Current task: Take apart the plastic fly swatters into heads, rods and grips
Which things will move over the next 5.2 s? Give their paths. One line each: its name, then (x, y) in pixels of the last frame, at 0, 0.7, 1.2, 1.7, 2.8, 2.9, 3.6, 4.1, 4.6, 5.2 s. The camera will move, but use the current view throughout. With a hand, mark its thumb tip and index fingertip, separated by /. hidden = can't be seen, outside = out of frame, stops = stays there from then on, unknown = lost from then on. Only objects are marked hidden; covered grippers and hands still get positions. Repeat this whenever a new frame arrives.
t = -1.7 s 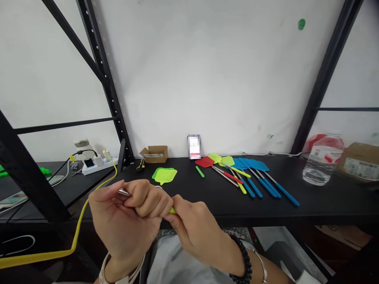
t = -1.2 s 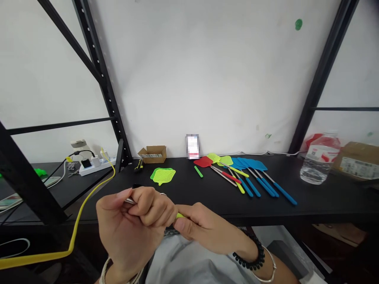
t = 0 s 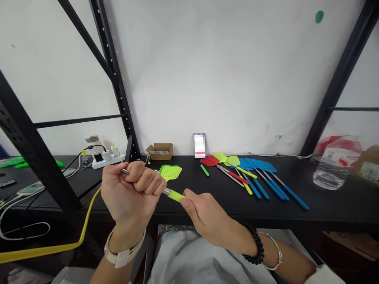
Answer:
yellow-green plastic grip: (179, 198) (219, 188) (220, 184) hidden hidden (209, 174) stops
metal rod: (146, 181) (188, 175) (198, 175) (188, 177) (195, 175) (188, 178) (184, 175) stops
red swatter head: (209, 161) (209, 161) (209, 161) (209, 161) (209, 161) (209, 161) (213, 156) (186, 157) (181, 145) (175, 136)
metal rod: (223, 169) (223, 169) (223, 169) (223, 169) (223, 169) (223, 169) (227, 165) (206, 175) (197, 166) (192, 160)
red plastic grip: (239, 177) (239, 177) (239, 177) (239, 177) (239, 177) (239, 177) (241, 173) (220, 187) (214, 190) (205, 177)
left hand: (129, 162)/(125, 186) (182, 153)/(183, 156) (192, 156)/(192, 159) (188, 167)/(186, 161) (185, 171)/(186, 167) (183, 170)/(185, 167) (188, 163)/(187, 161) (187, 157)/(189, 157) (203, 169)/(209, 169) (198, 160)/(197, 166)
right hand: (182, 200)/(190, 213) (220, 188)/(219, 194) (220, 188)/(217, 185) unknown

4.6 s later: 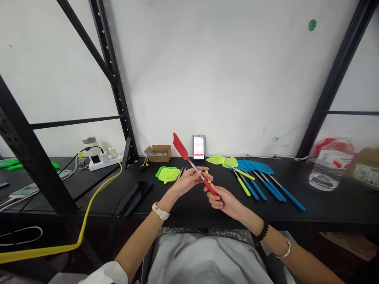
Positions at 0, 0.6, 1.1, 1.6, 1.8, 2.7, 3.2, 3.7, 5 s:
red swatter head: (180, 147) (173, 138) (156, 131) (187, 139) (196, 145) (219, 158) (222, 156) (269, 141) (157, 169)
metal rod: (195, 168) (189, 162) (180, 167) (174, 178) (181, 182) (201, 176) (205, 182) (188, 188) (185, 180)
red plastic grip: (213, 192) (203, 179) (196, 190) (220, 174) (211, 178) stops
left hand: (202, 171)/(208, 171) (196, 162)/(195, 168) (168, 152)/(168, 159) (181, 159)/(181, 165) (190, 164)/(189, 171) (208, 173)/(207, 178) (211, 175)/(209, 185) (206, 167)/(201, 179) (188, 171)/(185, 164)
right hand: (212, 184)/(206, 192) (206, 183)/(206, 193) (198, 195)/(200, 208) (217, 170)/(216, 172) (216, 172)/(215, 172) (224, 159)/(220, 156) (231, 157)/(226, 157) (282, 144)/(281, 146) (190, 178)/(189, 178)

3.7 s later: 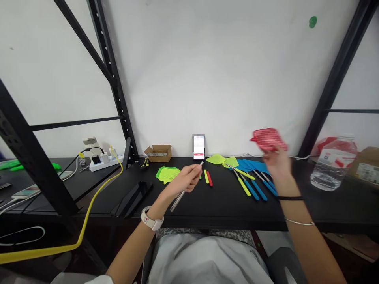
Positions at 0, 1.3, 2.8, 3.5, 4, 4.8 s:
red swatter head: (269, 140) (156, 169) (162, 170) stops
metal rod: (185, 189) (184, 180) (197, 179) stops
yellow-green swatter head: (216, 159) (216, 159) (214, 148) (178, 141) (177, 137) (176, 140)
metal rod: (229, 166) (229, 166) (233, 158) (198, 170) (194, 167) (187, 165)
yellow-green plastic grip: (246, 174) (246, 174) (248, 165) (213, 190) (205, 190) (196, 186)
left hand: (205, 167)/(200, 179) (187, 171)/(184, 164) (162, 178)/(165, 176) (204, 172)/(209, 178) (196, 163)/(196, 170) (187, 159)/(187, 164)
right hand: (281, 143)/(281, 145) (189, 178)/(189, 178) (240, 162)/(242, 166) (215, 186)/(211, 196) (209, 186)/(208, 200) (198, 188)/(204, 198)

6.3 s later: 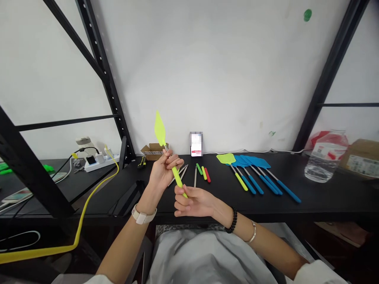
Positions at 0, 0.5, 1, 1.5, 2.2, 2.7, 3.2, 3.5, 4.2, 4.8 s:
yellow-green swatter head: (160, 129) (157, 127) (148, 129) (151, 133) (172, 130) (149, 144) (158, 140) (169, 143) (161, 140) (159, 139)
metal rod: (170, 157) (171, 159) (167, 160) (168, 161) (184, 161) (176, 173) (178, 175) (182, 178) (180, 176) (177, 176)
yellow-green plastic grip: (179, 181) (181, 184) (181, 182) (180, 181) (192, 184) (190, 189) (189, 194) (192, 202) (193, 199) (192, 211)
left hand: (169, 150)/(168, 156) (168, 150)/(171, 161) (160, 148)/(167, 158) (162, 149)/(169, 160) (188, 157)/(189, 158) (188, 159)/(173, 171) (192, 161)/(174, 172) (197, 166)/(178, 173) (193, 163)/(173, 172) (188, 162)/(170, 173)
right hand: (184, 187)/(185, 196) (181, 188)/(181, 201) (179, 189)/(181, 186) (184, 187)/(182, 195) (192, 187)/(188, 186) (188, 188)/(190, 196) (184, 199)/(194, 205) (192, 210)/(200, 215) (188, 202)/(197, 211) (186, 187)/(185, 202)

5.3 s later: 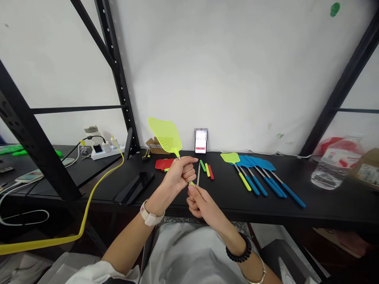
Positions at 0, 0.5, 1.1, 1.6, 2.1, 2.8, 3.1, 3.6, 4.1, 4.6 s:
yellow-green swatter head: (166, 135) (164, 136) (151, 130) (157, 137) (79, 132) (214, 156) (220, 156) (233, 153) (328, 145) (239, 145)
metal rod: hidden hidden hidden hidden (143, 158) (184, 181) (193, 178) (213, 177) (205, 189) (188, 173)
yellow-green plastic grip: (195, 193) (195, 187) (190, 192) (192, 190) (208, 205) (215, 175) stops
left hand: (199, 160)/(180, 166) (200, 160)/(180, 166) (183, 151)/(167, 158) (187, 156)/(170, 162) (135, 138)/(118, 149) (204, 170)/(197, 174) (206, 168)/(201, 178) (219, 170)/(213, 183) (219, 162)/(214, 176) (194, 161)/(193, 158)
right hand: (189, 185)/(193, 198) (191, 187)/(193, 196) (196, 192)/(187, 204) (195, 201)/(198, 213) (213, 210)/(212, 217) (239, 148)/(230, 147) (226, 156)/(221, 159) (242, 152)/(240, 156) (327, 137)/(313, 149) (247, 147)/(249, 150)

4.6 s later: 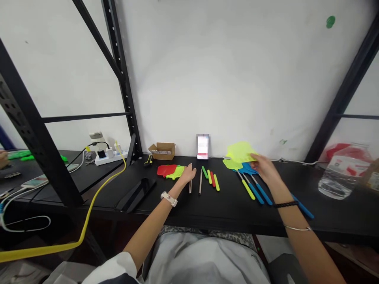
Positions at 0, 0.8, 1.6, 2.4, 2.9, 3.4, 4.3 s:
yellow-green swatter head: (242, 152) (172, 169) stops
metal rod: (191, 182) (207, 182) stops
yellow-green swatter head: (232, 164) (232, 164) (177, 138) (179, 136) (142, 129) (208, 151) (225, 167)
metal rod: (240, 175) (240, 175) (202, 166) (192, 163) (162, 158) (182, 180) (198, 185)
yellow-green plastic grip: (248, 189) (249, 190) (222, 188) (201, 180) (185, 213) (199, 203) (222, 187)
left hand: (196, 168)/(195, 165) (169, 166)/(165, 163) (207, 167)/(216, 166) (193, 158)/(192, 167) (159, 150)/(156, 155) (194, 167)/(190, 176) (213, 176)/(204, 185)
right hand: (250, 154)/(252, 157) (240, 175)/(246, 177) (213, 174)/(212, 183) (198, 183)/(197, 187) (188, 209)/(188, 222) unknown

